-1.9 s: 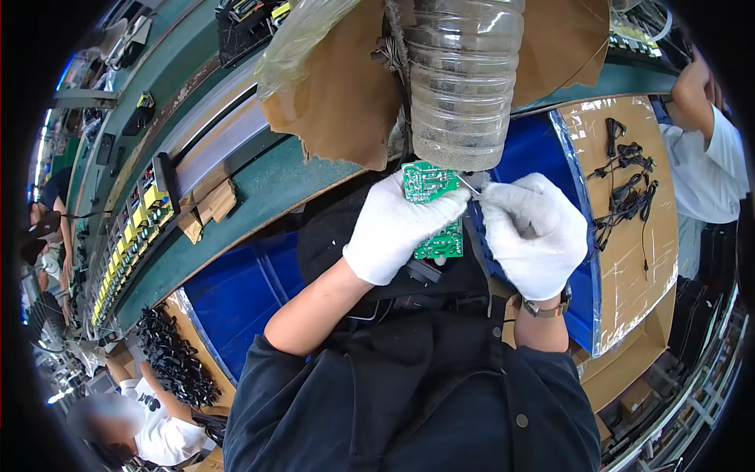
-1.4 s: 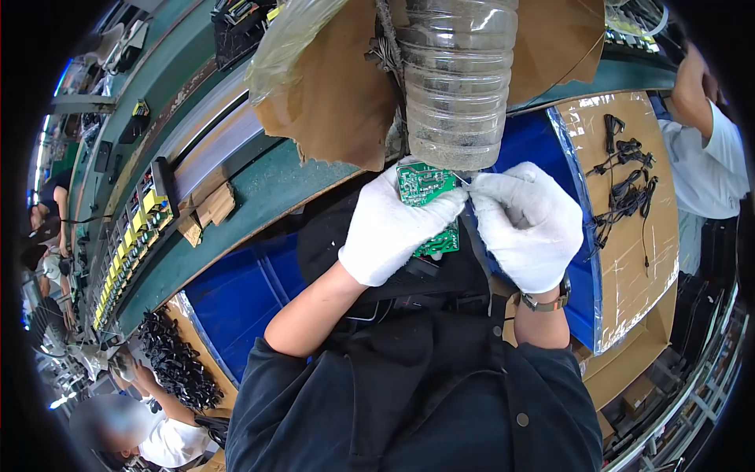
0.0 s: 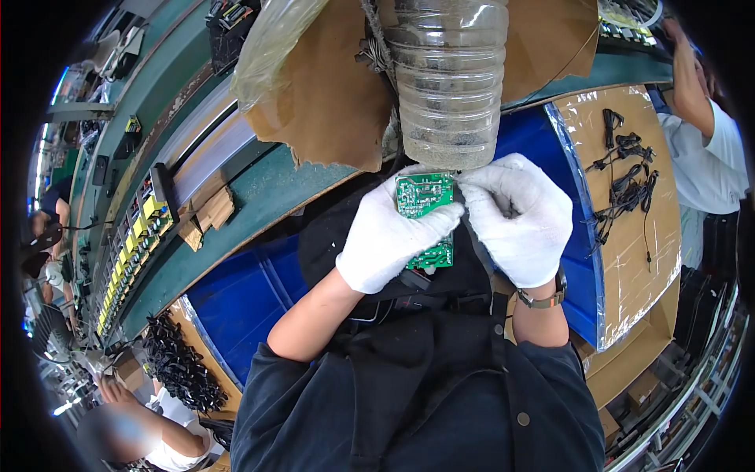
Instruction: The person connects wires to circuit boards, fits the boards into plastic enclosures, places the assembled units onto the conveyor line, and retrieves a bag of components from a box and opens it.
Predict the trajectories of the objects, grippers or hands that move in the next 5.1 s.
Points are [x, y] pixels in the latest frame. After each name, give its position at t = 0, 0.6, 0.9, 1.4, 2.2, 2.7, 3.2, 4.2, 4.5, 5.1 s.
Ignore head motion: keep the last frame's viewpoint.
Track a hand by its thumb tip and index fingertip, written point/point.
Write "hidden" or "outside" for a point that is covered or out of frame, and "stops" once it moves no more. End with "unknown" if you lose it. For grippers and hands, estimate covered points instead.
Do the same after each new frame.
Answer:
green circuit board with black case and cable: [426, 218] [248, 327] [66, 325] [143, 85] hidden hidden hidden [152, 93] stops
green circuit board with black case: hidden hidden hidden hidden hidden hidden [122, 103] [339, 273] [391, 284] [396, 283]
bundled black cable: hidden hidden hidden hidden hidden [635, 190] [634, 189] [512, 242] [439, 264] [436, 261]
thin solder wire: [455, 178] [544, 186] [536, 194] [544, 195] hidden hidden hidden hidden [460, 243] [459, 241]
left hand: [456, 211]/[443, 181] [283, 344]/[293, 274] [49, 300]/[59, 193] [146, 77]/[138, 69] [224, 48]/[209, 45] [198, 66]/[183, 64] [128, 136]/[118, 121] [300, 244]/[359, 207] [364, 236]/[438, 228] [369, 233]/[431, 251]
right hand: [474, 185]/[473, 176] [552, 200]/[550, 190] [539, 204]/[540, 197] [549, 204]/[548, 196] [567, 226]/[567, 214] [636, 232]/[634, 216] [635, 211]/[634, 202] [516, 260]/[519, 242] [451, 278]/[447, 257] [449, 276]/[446, 256]

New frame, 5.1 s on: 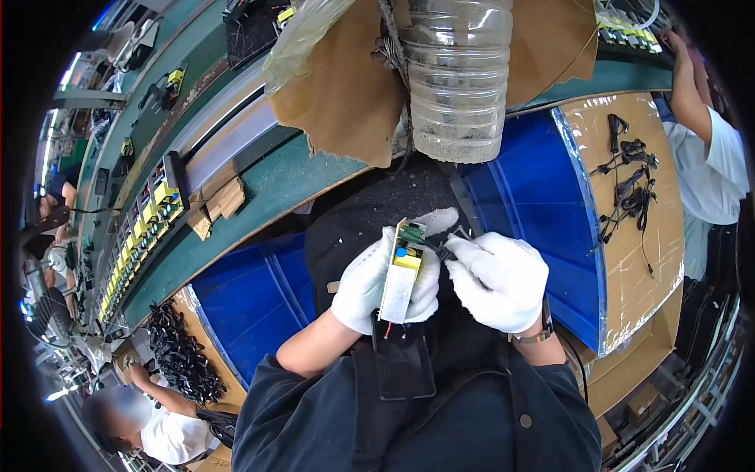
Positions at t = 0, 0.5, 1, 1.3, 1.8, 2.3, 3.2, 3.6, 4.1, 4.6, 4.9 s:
green circuit board with black case: [401, 271] [412, 269] [429, 221] [433, 206] [432, 202] [436, 200] [434, 202] [416, 234] [79, 219] [160, 81] hidden
bundled black cable: [441, 251] [443, 241] hidden hidden hidden hidden hidden hidden [125, 108] [185, 87] hidden
thin solder wire: [464, 232] [463, 216] [473, 196] [479, 182] [472, 172] [473, 162] [468, 161] [517, 168] [521, 193] [523, 200] hidden
left hand: [376, 222]/[437, 241] [427, 271]/[446, 222] [460, 217]/[456, 182] [459, 199]/[449, 180] [458, 196]/[448, 176] [462, 195]/[452, 172] [463, 199]/[442, 160] [448, 231]/[433, 171] [63, 181]/[56, 131] [166, 77]/[164, 69] [201, 18]/[198, 12]
right hand: [453, 267]/[450, 246] [456, 249]/[451, 230] [511, 232]/[516, 207] [504, 194]/[504, 181] [491, 185]/[488, 170] [493, 170]/[494, 161] [482, 171]/[479, 161] [527, 173]/[526, 169] [525, 200]/[526, 193] [533, 208]/[535, 198] [513, 223]/[509, 208]

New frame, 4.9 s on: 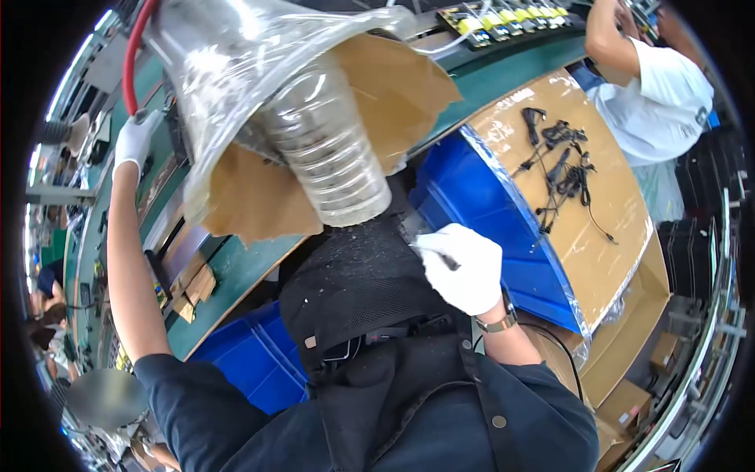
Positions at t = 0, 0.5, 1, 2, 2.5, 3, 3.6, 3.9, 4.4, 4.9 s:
green circuit board with black case: hidden hidden hidden [119, 149] [194, 317] [332, 325] [342, 324] stops
bundled black cable: [557, 169] [557, 169] [555, 180] [571, 234] [420, 280] [381, 299] [376, 302] stops
thin solder wire: hidden hidden hidden hidden hidden [378, 279] [372, 284] [373, 285] [372, 294] [376, 294]
left hand: [144, 120]/[140, 113] [194, 124]/[206, 120] [184, 113]/[197, 114] [128, 147]/[130, 141] [162, 316]/[174, 270] [303, 295]/[361, 271] [311, 301]/[360, 270] [305, 304]/[360, 272] [306, 312]/[347, 267] [319, 312]/[338, 264]
right hand: [431, 251]/[421, 241] [585, 201]/[579, 184] [552, 225]/[545, 215] [621, 219]/[636, 212] [417, 290]/[419, 279] [383, 305]/[385, 299] [382, 303]/[381, 299] [383, 303]/[382, 300] [382, 308]/[383, 309] [386, 307]/[387, 309]

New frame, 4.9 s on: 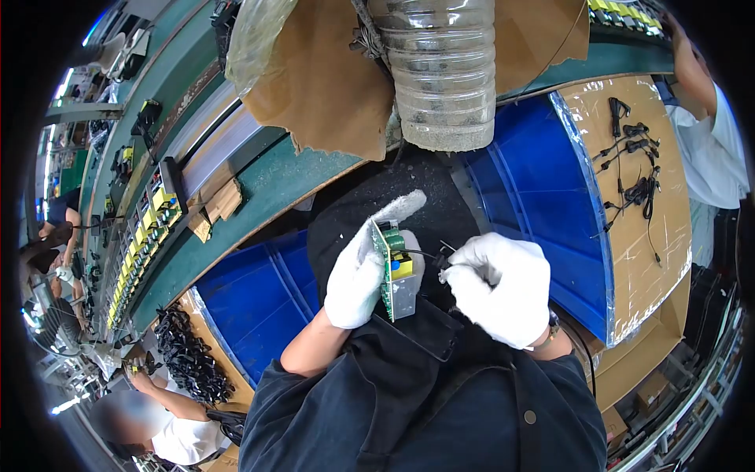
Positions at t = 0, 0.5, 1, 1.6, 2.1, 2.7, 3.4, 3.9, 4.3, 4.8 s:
green circuit board with black case: [394, 269] [391, 269] [429, 206] [435, 201] [436, 199] [434, 204] [437, 206] [431, 203] [432, 205] [360, 274]
bundled black cable: [439, 261] [437, 239] hidden hidden hidden hidden hidden hidden hidden [413, 203]
thin solder wire: [447, 245] [446, 213] [485, 183] [471, 163] [472, 161] [467, 157] [464, 160] [461, 159] [455, 158] [539, 162]
left hand: [378, 253]/[402, 199] [404, 270]/[436, 221] [440, 190]/[450, 171] [443, 173]/[446, 169] [444, 170]/[447, 168] [445, 180]/[447, 173] [449, 188]/[445, 171] [448, 187]/[442, 162] [449, 191]/[441, 161] [389, 271]/[376, 194]
right hand: [456, 263]/[456, 266] [472, 244]/[452, 230] [501, 189]/[505, 177] [485, 170]/[491, 161] [483, 166]/[490, 160] [481, 163]/[485, 156] [475, 163]/[481, 156] [473, 162]/[476, 156] [465, 162]/[470, 156] [537, 170]/[543, 165]

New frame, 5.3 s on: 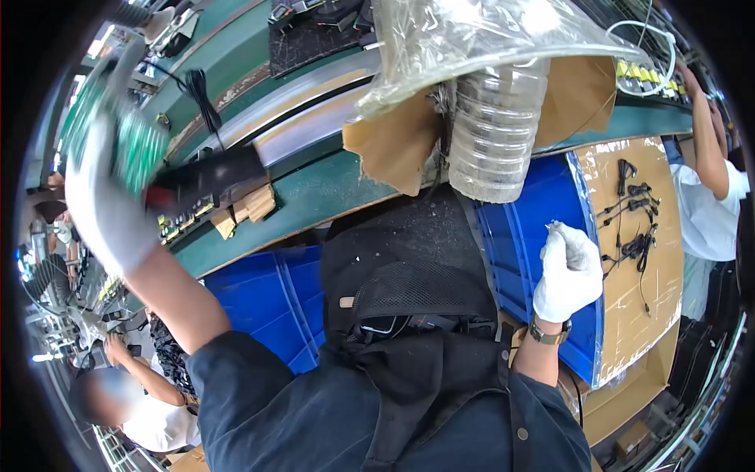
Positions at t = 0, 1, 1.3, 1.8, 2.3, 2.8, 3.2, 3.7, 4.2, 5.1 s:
green circuit board with black case: [124, 147] hidden hidden [237, 73] stops
green circuit board with black case: hidden [304, 6] [249, 39] [126, 103] [188, 186] [247, 232] [392, 284] [418, 289] [423, 291] [458, 261]
bundled black cable: [201, 97] [210, 77] stops
bundled black cable: [624, 173] [624, 173] [624, 173] [624, 173] [625, 188] [623, 215] [483, 271] [457, 281] [463, 276] hidden
thin solder wire: [551, 224] hidden hidden hidden hidden hidden hidden [478, 261] [484, 259] [502, 231]
left hand: [119, 131]/[112, 94] [290, 12]/[278, 8] [255, 36]/[242, 35] [148, 96]/[136, 81] [170, 188]/[187, 146] [227, 210]/[256, 175] [371, 234]/[427, 223] [404, 238]/[462, 249] [408, 238]/[463, 247] [485, 263]/[489, 226]
right hand: [552, 233]/[556, 225] [558, 241]/[559, 232] [614, 267]/[613, 248] [627, 248]/[624, 234] [599, 236]/[596, 227] [663, 247]/[677, 242] [492, 286]/[496, 266] [465, 289]/[468, 272] [467, 285]/[472, 269] [519, 246]/[520, 228]

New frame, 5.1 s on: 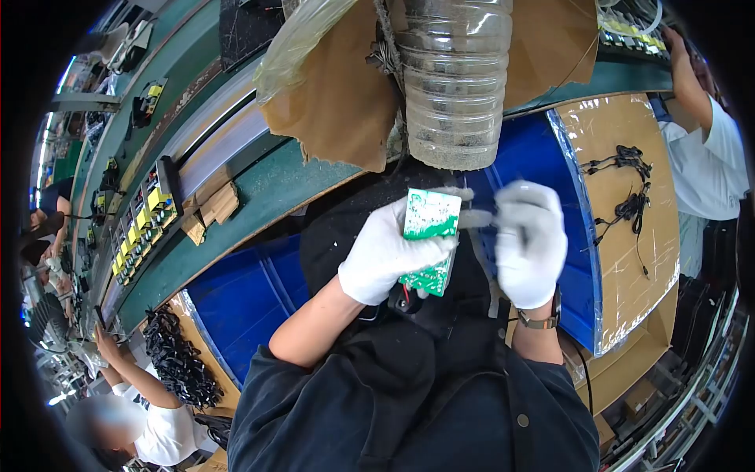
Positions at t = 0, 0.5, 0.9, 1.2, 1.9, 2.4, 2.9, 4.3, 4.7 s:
green circuit board with black case: [429, 241] [435, 210] [436, 205] [435, 205] [436, 205] [432, 211] [433, 211] [77, 118] [168, 38]
bundled black cable: hidden hidden hidden hidden hidden hidden hidden [136, 60] [174, 76]
thin solder wire: [476, 203] [485, 185] [477, 176] [477, 181] [469, 173] [477, 175] [469, 173] [536, 179] [539, 179]
left hand: [459, 241]/[462, 198] [459, 203]/[452, 184] [458, 195]/[452, 184] [458, 196]/[453, 185] [459, 195]/[453, 183] [455, 205]/[447, 188] [459, 206]/[443, 172] unknown
right hand: [499, 218]/[497, 197] [499, 199]/[502, 191] [491, 190]/[495, 178] [488, 191]/[492, 180] [478, 185]/[481, 174] [497, 183]/[498, 174] [486, 180]/[488, 173] [542, 189]/[542, 180] [543, 191]/[544, 181]

